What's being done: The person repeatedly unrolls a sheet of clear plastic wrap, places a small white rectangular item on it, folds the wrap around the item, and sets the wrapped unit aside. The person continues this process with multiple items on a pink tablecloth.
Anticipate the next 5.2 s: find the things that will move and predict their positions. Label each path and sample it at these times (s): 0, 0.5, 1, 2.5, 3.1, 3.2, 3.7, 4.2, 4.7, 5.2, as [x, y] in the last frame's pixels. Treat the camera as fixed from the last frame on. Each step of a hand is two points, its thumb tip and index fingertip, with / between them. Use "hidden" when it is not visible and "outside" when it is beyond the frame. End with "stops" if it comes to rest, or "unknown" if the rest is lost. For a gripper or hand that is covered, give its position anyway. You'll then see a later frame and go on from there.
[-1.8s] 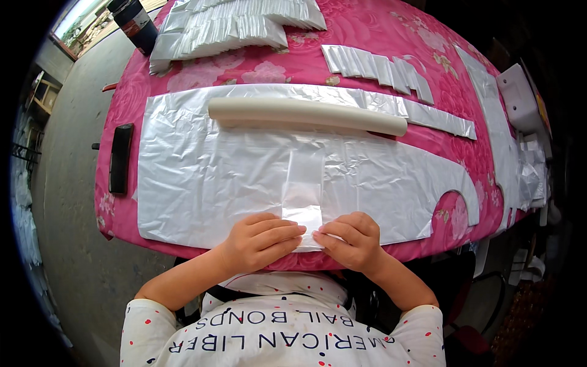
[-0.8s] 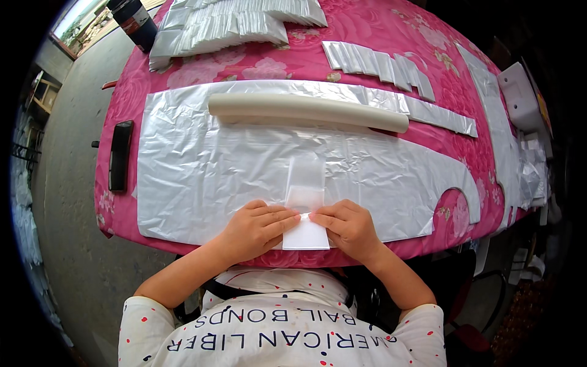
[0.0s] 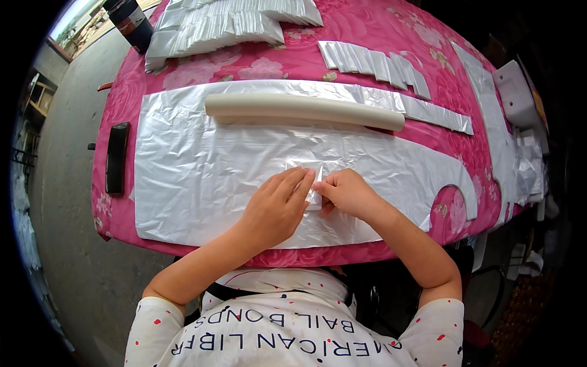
small folded white plastic bag: [310, 187] [311, 187] [300, 182] [413, 91] hidden hidden hidden hidden hidden hidden
small stack of folded white bags: [374, 64] [374, 64] [374, 64] [374, 68] [355, 55] [359, 46] [331, 161] [326, 172] [326, 175] [330, 87]
left hand: [303, 204]/[311, 171] [325, 220]/[306, 161] [271, 224]/[261, 183] [332, 57]/[316, 59] [360, 57]/[344, 59] [360, 52]/[346, 54] [329, 205]/[300, 135] [327, 209]/[294, 136] [313, 202]/[313, 157] [315, 129]/[305, 96]
right hand: [314, 185]/[320, 203] [313, 200]/[326, 204] [291, 193]/[292, 160] [415, 86]/[427, 88] [351, 64]/[358, 66] [355, 59]/[374, 51] [308, 202]/[334, 133] [306, 203]/[332, 138] [307, 200]/[320, 150] [327, 159]/[360, 107]

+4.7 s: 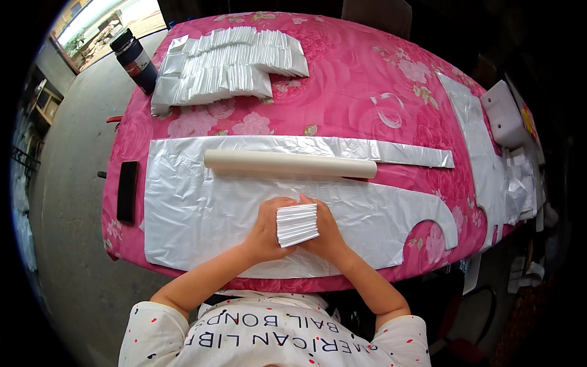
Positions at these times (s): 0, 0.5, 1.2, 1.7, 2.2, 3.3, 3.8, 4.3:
white roller tube: [291, 163] [291, 163] [291, 163] [291, 163] [291, 163] [307, 92] [296, 91] [290, 89]
small stack of folded white bags: [297, 224] [298, 157] [274, 80] [274, 82] [250, 74] stops
left hand: [295, 239]/[293, 204] [295, 181]/[287, 152] [281, 96]/[263, 67] [272, 112]/[268, 80] [253, 139]/[251, 104] [216, 219]/[204, 190] stops
right hand: [291, 237]/[301, 196] [305, 206]/[334, 160] [274, 111]/[289, 81] [276, 114]/[299, 81] [289, 160]/[294, 123] [302, 99]/[321, 85] [290, 97]/[309, 84] [282, 94]/[303, 82]

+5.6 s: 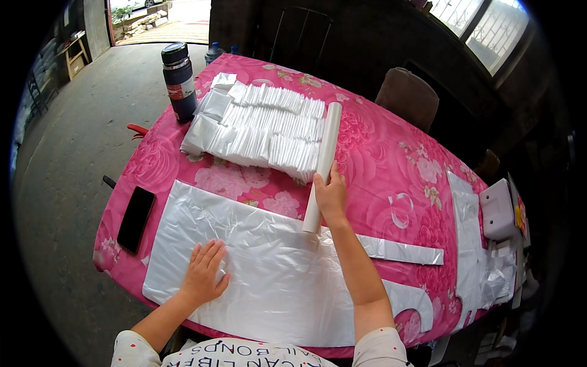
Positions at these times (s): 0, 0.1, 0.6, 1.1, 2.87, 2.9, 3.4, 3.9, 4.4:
white roller tube: [323, 167] [315, 167] [327, 165] [329, 173] [299, 287] [299, 288] [217, 287] [257, 293] [340, 299]
right hand: [316, 176]/[337, 162] [308, 175]/[329, 160] [319, 173]/[339, 160] [324, 180]/[339, 167] [289, 308]/[316, 283] [290, 308]/[317, 283] [214, 305]/[218, 267] [252, 313]/[263, 278] [333, 315]/[354, 285]

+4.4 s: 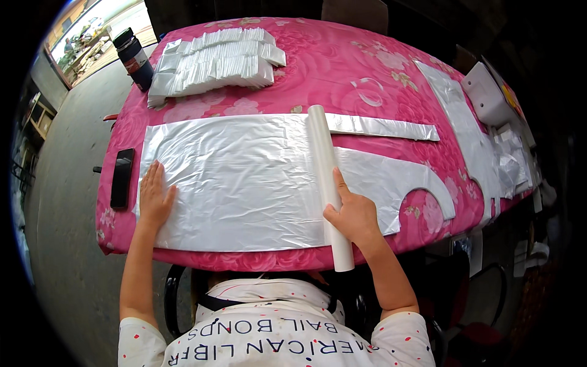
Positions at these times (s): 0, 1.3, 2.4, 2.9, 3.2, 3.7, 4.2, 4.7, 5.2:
white roller tube: [330, 186] [332, 201] [334, 199] [328, 203] stops
thin translucent plastic bag: [268, 179] [268, 179] [268, 179] [268, 179] [268, 179] [278, 178] [277, 179] [263, 159] [245, 172]
left hand: [172, 188]/[159, 164] [332, 235]/[338, 198] [276, 206]/[275, 206] [192, 188]/[195, 170] [307, 204]/[311, 176] [310, 210]/[310, 179] unknown
right hand: [330, 208]/[340, 168] [431, 193]/[435, 182] [320, 251]/[323, 236] [321, 270]/[332, 263] [320, 271]/[331, 267] [326, 126]/[317, 146] [427, 114]/[425, 106] [198, 176]/[192, 160] [280, 195]/[276, 167]

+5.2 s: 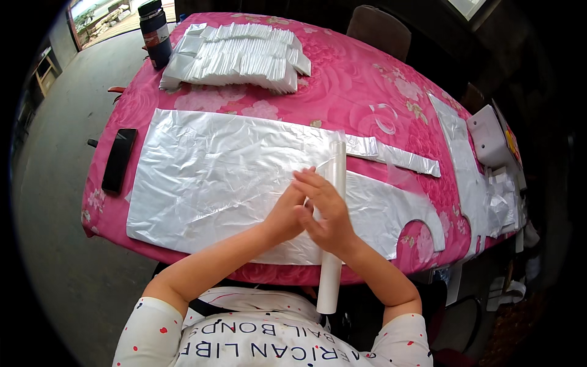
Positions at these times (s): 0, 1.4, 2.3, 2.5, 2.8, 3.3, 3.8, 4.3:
white roller tube: [335, 225] [164, 192] [229, 181] [235, 223] [225, 248] [223, 259] [219, 280] [267, 215]
thin translucent plastic bag: [257, 179] [176, 168] [237, 158] [244, 206] [240, 226] [254, 225] [310, 190] [284, 184]
left hand: [316, 201]/[318, 175] [157, 262]/[141, 240] [218, 248]/[210, 228] [208, 275]/[227, 272] [190, 288]/[218, 298] [190, 299]/[216, 301] [175, 310]/[187, 297] [251, 262]/[266, 242]
right hand: [293, 210]/[294, 182] [144, 204]/[139, 181] [205, 179]/[220, 165] [267, 150]/[271, 146] [296, 156]/[292, 160] [310, 162]/[311, 168] [361, 143]/[361, 149] [309, 140]/[313, 147]

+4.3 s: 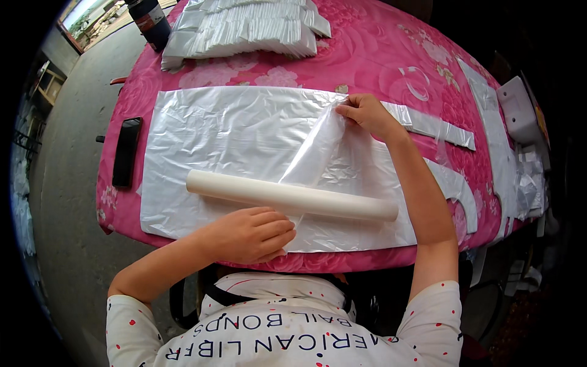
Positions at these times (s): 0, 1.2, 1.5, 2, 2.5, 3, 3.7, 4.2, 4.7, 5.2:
white roller tube: [293, 197] [392, 145] [342, 158] [337, 156] [337, 156] [354, 161] [352, 168] [305, 216] [348, 123] [346, 127]
thin translucent plastic bag: [312, 158] [307, 170] [303, 175] [305, 178] [307, 175] [307, 178] [308, 177] [317, 182] [316, 182] [313, 201]
left hand: [276, 250]/[293, 228] [295, 250]/[303, 205] [293, 266]/[306, 224] [291, 270]/[305, 228] unknown
right hand: [337, 109]/[342, 116] [401, 177]/[412, 151] [354, 179]/[357, 151] [340, 114]/[342, 119] [337, 109]/[338, 110] [358, 180]/[361, 145] [355, 188]/[357, 155] [319, 227]/[302, 202] [355, 137]/[346, 107] [327, 237]/[307, 219]

